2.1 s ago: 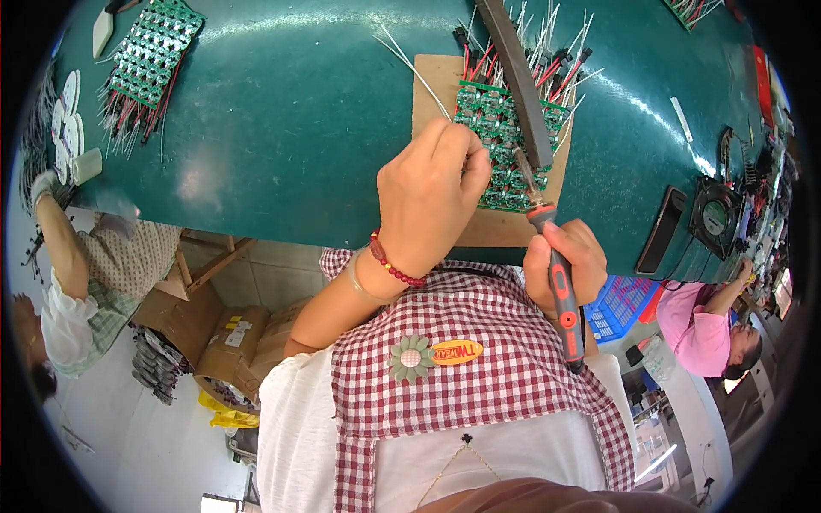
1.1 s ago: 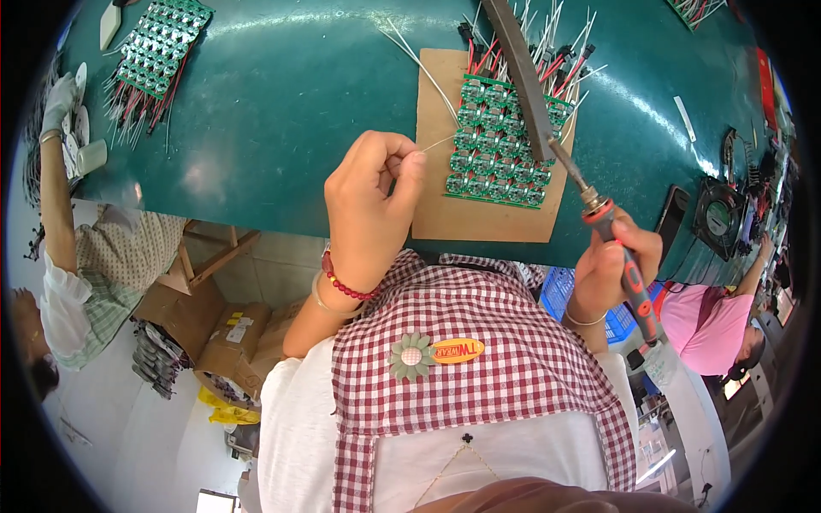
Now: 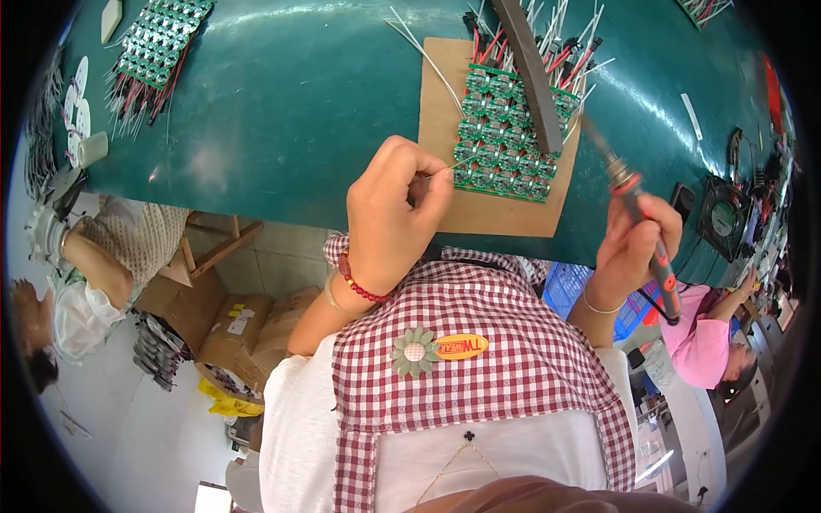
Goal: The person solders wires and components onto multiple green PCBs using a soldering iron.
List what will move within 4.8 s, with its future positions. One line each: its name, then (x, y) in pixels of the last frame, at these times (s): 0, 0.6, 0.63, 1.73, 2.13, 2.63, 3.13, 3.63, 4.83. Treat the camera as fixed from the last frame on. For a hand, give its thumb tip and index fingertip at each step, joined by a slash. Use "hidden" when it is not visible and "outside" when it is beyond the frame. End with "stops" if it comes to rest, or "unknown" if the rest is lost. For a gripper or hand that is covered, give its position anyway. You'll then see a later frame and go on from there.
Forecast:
red and grey soldering iron: (638, 215) (571, 165) (572, 165) (695, 182) (675, 129) (650, 139) (643, 134) (644, 145) (634, 190)
thin solder wire: (459, 164) hidden hidden (519, 209) hidden hidden hidden hidden (596, 208)
long dark metal bar: (530, 63) (528, 64) (529, 64) (509, 54) stops
left hand: (441, 171)/(432, 174) (491, 207)/(494, 210) (491, 205)/(493, 207) (479, 206)/(490, 209) (509, 146)/(515, 144) (508, 159)/(518, 159) (513, 153)/(512, 155) (507, 148)/(511, 154) (585, 219)/(579, 212)
right hand: (631, 226)/(639, 199) (536, 149)/(557, 130) (536, 148)/(556, 130) (703, 194)/(694, 162) (674, 126)/(663, 117) (639, 129)/(628, 129) (628, 126)/(616, 127) (624, 137)/(616, 135) (600, 217)/(620, 183)

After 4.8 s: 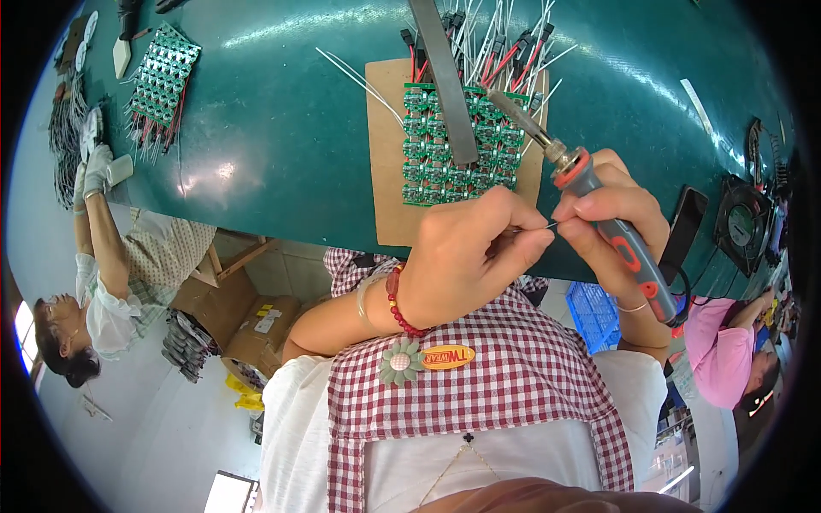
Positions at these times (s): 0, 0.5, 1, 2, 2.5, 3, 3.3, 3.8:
red and grey soldering iron: (597, 203) (611, 230) (599, 228) (630, 219) (611, 226) (646, 208) (647, 118) (626, 108)
thin solder wire: (552, 224) (482, 180) (479, 180) (493, 162) (490, 171) (484, 165) (494, 148) (497, 145)
left hand: (543, 236)/(532, 229) (460, 190)/(459, 195) (459, 186)/(456, 192) (464, 175)/(464, 180) (465, 185)/(464, 188) (458, 178)/(455, 183) (469, 157)/(463, 164) (471, 156)/(465, 159)
right hand: (558, 234)/(573, 196) (594, 222)/(605, 193) (580, 218)/(586, 203) (618, 206)/(622, 193) (595, 208)/(600, 201) (642, 205)/(642, 185) (639, 109)/(625, 98) (608, 103)/(601, 102)

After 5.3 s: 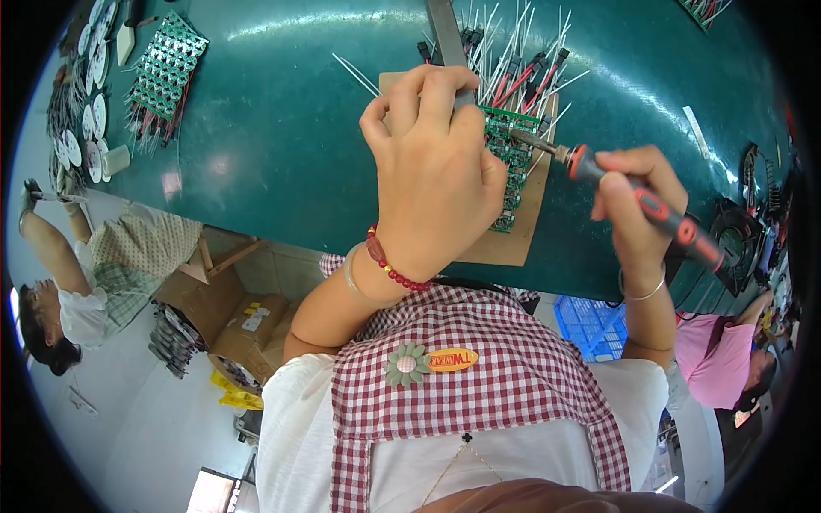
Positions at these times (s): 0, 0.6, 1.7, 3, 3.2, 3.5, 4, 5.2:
red and grey soldering iron: (622, 189) (591, 217) (579, 230) (575, 237) (586, 238) (641, 216) (599, 248) (553, 183)
thin solder wire: hidden hidden hidden (537, 262) (534, 250) (489, 237) (458, 205) (495, 195)
long dark metal bar: (453, 62) (453, 62) (453, 62) (453, 62) (453, 62) (453, 62) (453, 62) (460, 80)
left hand: (470, 153)/(465, 151) (470, 141)/(471, 122) (464, 132)/(463, 136) (514, 263)/(501, 258) (516, 254)/(501, 247) (466, 246)/(456, 241) (431, 229)/(425, 244) (450, 193)/(447, 193)
right hand: (602, 174)/(602, 162) (567, 205)/(573, 190) (556, 213)/(564, 199) (526, 258)/(554, 240) (537, 260)/(570, 246) (600, 234)/(636, 207) (585, 248)/(592, 221) (520, 180)/(538, 151)

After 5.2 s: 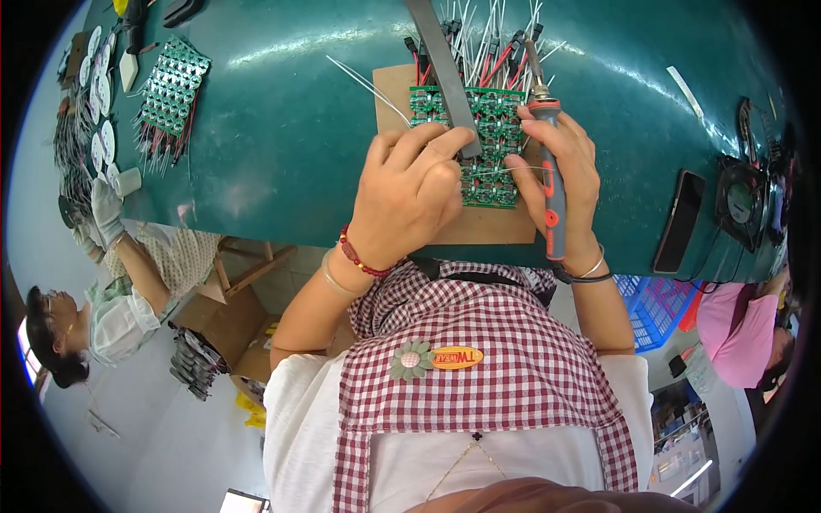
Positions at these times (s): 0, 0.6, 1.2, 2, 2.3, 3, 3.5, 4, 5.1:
red and grey soldering iron: (549, 154) (551, 154) (613, 194) (583, 211) (571, 223) (600, 214) (607, 102) (594, 92) (596, 88)
thin solder wire: (494, 171) (497, 176) (461, 185) (465, 185) (465, 184) (468, 186) (463, 158) (460, 151) hidden
left hand: (451, 175)/(447, 172) (451, 184)/(452, 179) (442, 213)/(433, 217) (448, 214)/(440, 217) (448, 209)/(442, 214) (452, 214)/(444, 217) (445, 174)/(442, 175) (445, 172)/(445, 145) (450, 159)/(449, 148)
right hand: (517, 157)/(528, 123) (517, 157)/(529, 123) (595, 197)/(599, 161) (562, 198)/(558, 178) (552, 209)/(549, 190) (587, 203)/(585, 181) (594, 101)/(585, 93) (570, 89)/(563, 90) (578, 85)/(569, 86)

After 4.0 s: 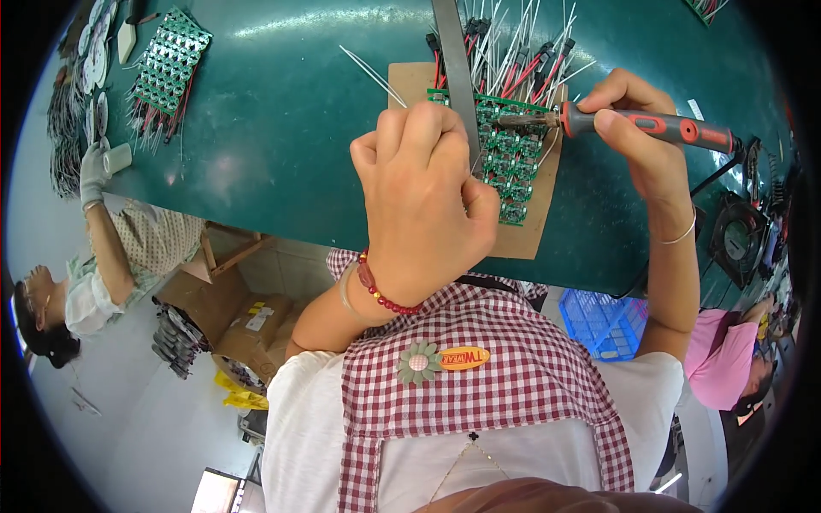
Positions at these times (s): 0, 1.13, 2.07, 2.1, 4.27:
red and grey soldering iron: (622, 123) (624, 119) (626, 129) (624, 128) (677, 309)
left hand: (458, 182)/(463, 156) (464, 169)/(466, 158) (467, 164)/(467, 154) (467, 163)/(466, 154) (202, 10)/(193, 7)
right hand: (600, 116)/(591, 113) (608, 114)/(597, 111) (610, 127)/(601, 121) (608, 126)/(599, 121) (675, 321)/(690, 282)

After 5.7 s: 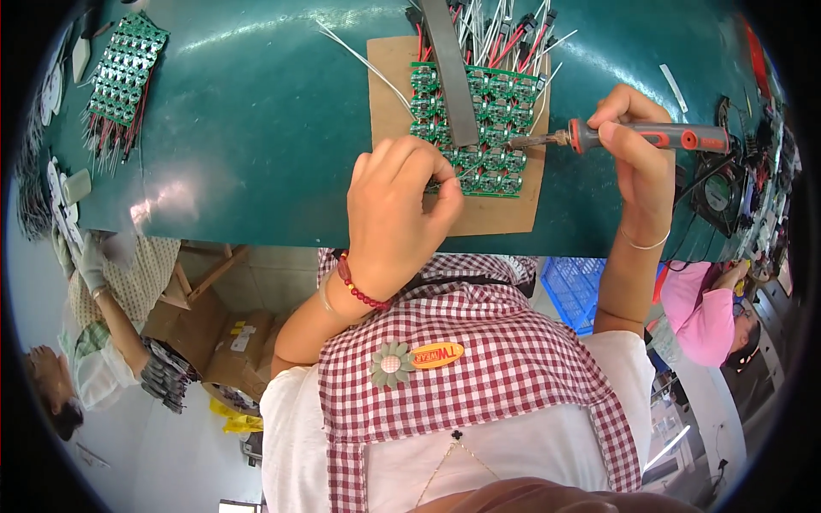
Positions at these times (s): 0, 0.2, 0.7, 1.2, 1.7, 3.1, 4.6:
red and grey soldering iron: (626, 135) (653, 148) (676, 170) (673, 183) (663, 189) (587, 185) (554, 178)
long dark metal bar: (448, 58) (448, 58) (448, 58) (448, 58) (448, 58) (449, 73) (453, 84)
right hand: (609, 129)/(603, 128) (651, 138)/(641, 132) (685, 177)/(675, 147) (672, 183)/(673, 159) (659, 185)/(661, 164) (524, 189)/(565, 169) (496, 192)/(534, 174)

